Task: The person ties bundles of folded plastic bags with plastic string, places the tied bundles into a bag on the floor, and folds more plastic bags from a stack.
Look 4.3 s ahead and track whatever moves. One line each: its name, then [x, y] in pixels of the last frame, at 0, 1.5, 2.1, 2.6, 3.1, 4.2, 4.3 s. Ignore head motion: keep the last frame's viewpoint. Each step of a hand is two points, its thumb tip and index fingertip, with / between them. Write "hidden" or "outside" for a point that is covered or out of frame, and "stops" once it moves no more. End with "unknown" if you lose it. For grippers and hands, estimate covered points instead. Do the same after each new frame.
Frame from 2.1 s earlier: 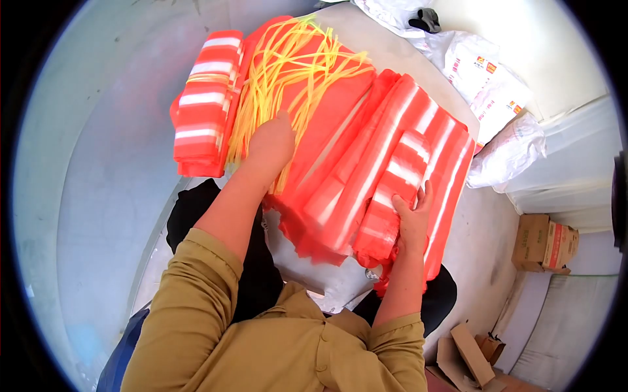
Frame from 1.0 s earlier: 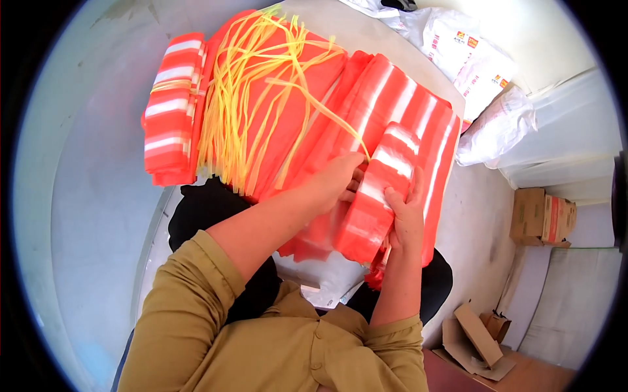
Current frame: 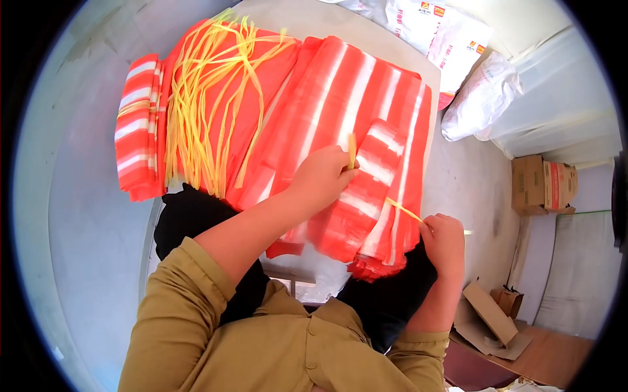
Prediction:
yellow plastic string: [392, 203] [371, 181] [365, 175] [367, 177] [362, 176] [369, 174] [367, 173]
left hand: [351, 170]/[351, 167] [367, 181]/[365, 179] [351, 165]/[348, 164] [356, 176]/[340, 172] [353, 170]/[343, 171] [360, 176]/[365, 166] [359, 176]/[359, 173]
right hand: [427, 228]/[426, 226] [378, 184]/[375, 177] [382, 188]/[384, 180] [381, 186]/[381, 186] [366, 180]/[369, 185] [364, 185]/[366, 177] [364, 187]/[366, 178]

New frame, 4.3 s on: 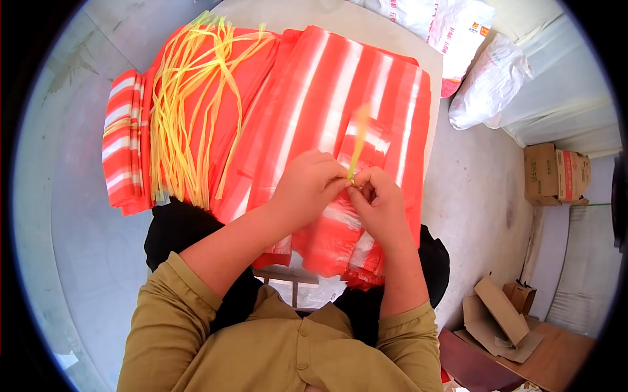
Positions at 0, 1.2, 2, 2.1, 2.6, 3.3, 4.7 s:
folded bundle of red-and-white striped plastic bags: [343, 201] [344, 201] [346, 195] [346, 195] [350, 220] [353, 207] [401, 295]
yellow plastic string: [351, 177] [346, 183] [344, 185] [342, 184] [363, 203] [367, 208] [407, 297]
left hand: [342, 182]/[341, 178] [339, 178]/[340, 178] [334, 194]/[333, 180] [335, 191]/[332, 178] [346, 197]/[358, 210] [340, 189]/[350, 197] [295, 269]/[296, 269]
right hand: [350, 192]/[352, 182] [353, 190]/[352, 182] [370, 196]/[378, 169] [374, 195]/[376, 164] [409, 186]/[394, 183] [385, 197]/[417, 172] [380, 307]/[388, 298]

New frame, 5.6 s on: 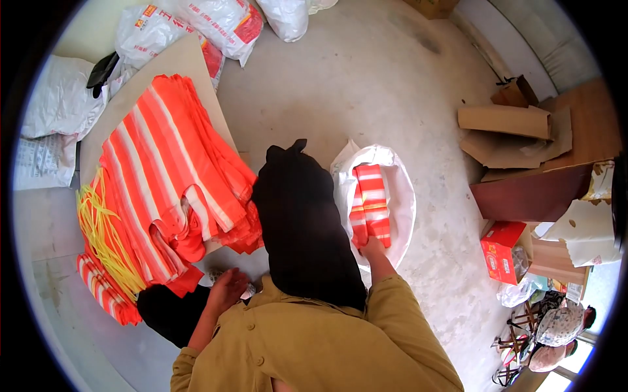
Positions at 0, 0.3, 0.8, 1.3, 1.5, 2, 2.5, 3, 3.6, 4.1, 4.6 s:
left hand: [228, 270]/[237, 270] [227, 271]/[236, 270] [227, 271]/[235, 270] [226, 271]/[235, 271] [226, 272]/[235, 271] [227, 272]/[235, 272] [225, 272]/[234, 272] [227, 272]/[235, 272] [234, 271]/[240, 266] [161, 271]/[143, 254] [171, 270]/[152, 253]
right hand: [358, 245]/[367, 236] [361, 224]/[362, 222] [343, 240]/[343, 240] [344, 230]/[347, 225] [347, 224]/[354, 214] [351, 226]/[356, 213] [349, 220]/[346, 208] [358, 217]/[355, 207] [362, 198]/[363, 189] [215, 194]/[208, 186] [182, 225]/[169, 215]

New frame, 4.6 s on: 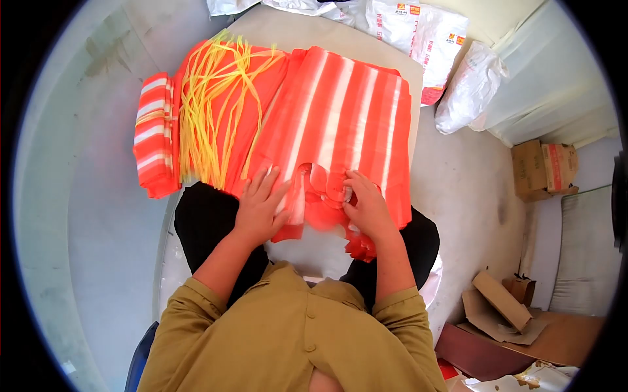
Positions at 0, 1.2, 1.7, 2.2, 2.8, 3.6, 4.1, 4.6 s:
batch of red-and-white striped plastic bags: [341, 127] [340, 129] [343, 127] [337, 129] [330, 142] [339, 135] stops
left hand: [286, 213]/[287, 182] [255, 156]/[269, 145] [284, 121]/[290, 117] [281, 187]/[274, 153] [263, 199]/[259, 171] [319, 186]/[330, 169] [319, 203]/[319, 198] [318, 191]/[315, 188]
right hand: [347, 199]/[347, 182] [365, 168]/[359, 168] [367, 170]/[360, 169] [356, 177]/[353, 173] [339, 211]/[338, 206] [335, 209]/[335, 203] [353, 176]/[358, 163] [367, 179]/[368, 169]

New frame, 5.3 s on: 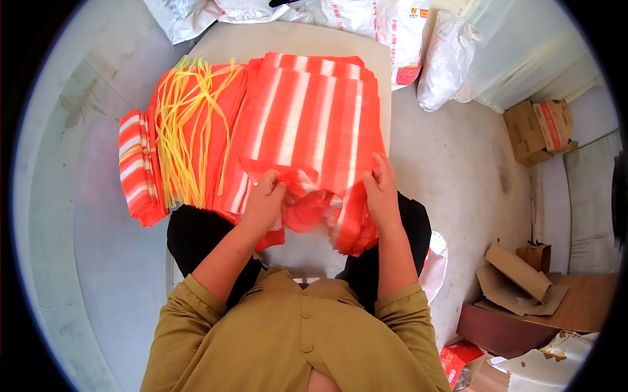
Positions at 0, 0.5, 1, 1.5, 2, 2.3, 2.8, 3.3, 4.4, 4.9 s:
batch of red-and-white striped plastic bags: [312, 139] [309, 139] [303, 137] [299, 133] [296, 129] [298, 130] [302, 132] [301, 130] [300, 153] [302, 151]
left hand: [284, 181]/[289, 181] [284, 183]/[286, 185] [292, 204]/[294, 198] [289, 209]/[291, 203] [289, 210]/[290, 203] [293, 192]/[293, 186] [293, 179]/[289, 176] [284, 188]/[293, 173] [255, 170]/[251, 156] [251, 163]/[243, 163]
right hand: [367, 174]/[375, 155] [357, 209]/[370, 183] [343, 198]/[339, 189] [315, 179]/[308, 168] [300, 175]/[300, 164] [305, 178]/[306, 172] [310, 197]/[304, 187] [316, 191]/[307, 175] [323, 160]/[328, 161] [356, 184]/[356, 170]

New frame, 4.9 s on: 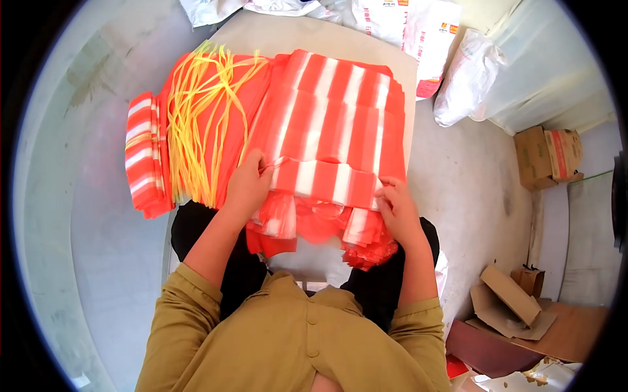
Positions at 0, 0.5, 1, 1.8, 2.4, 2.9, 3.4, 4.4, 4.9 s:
batch of red-and-white striped plastic bags: [327, 162] [327, 160] [330, 160] [331, 164] [332, 164] [334, 157] [339, 163] [368, 168] [346, 201]
left hand: [271, 168]/[262, 166] [265, 189]/[272, 171] [260, 181]/[268, 165] [273, 144]/[264, 147] [293, 188]/[303, 156] [285, 175]/[290, 163] [311, 173]/[328, 149] [315, 209]/[322, 197] [329, 239]/[332, 221]
right hand: [377, 201]/[378, 187] [375, 211]/[375, 190] [389, 206]/[384, 193] [387, 169]/[389, 170] [365, 201]/[364, 175] [380, 195]/[371, 176] [356, 183]/[355, 158] [440, 162]/[448, 143] [354, 213]/[374, 187]

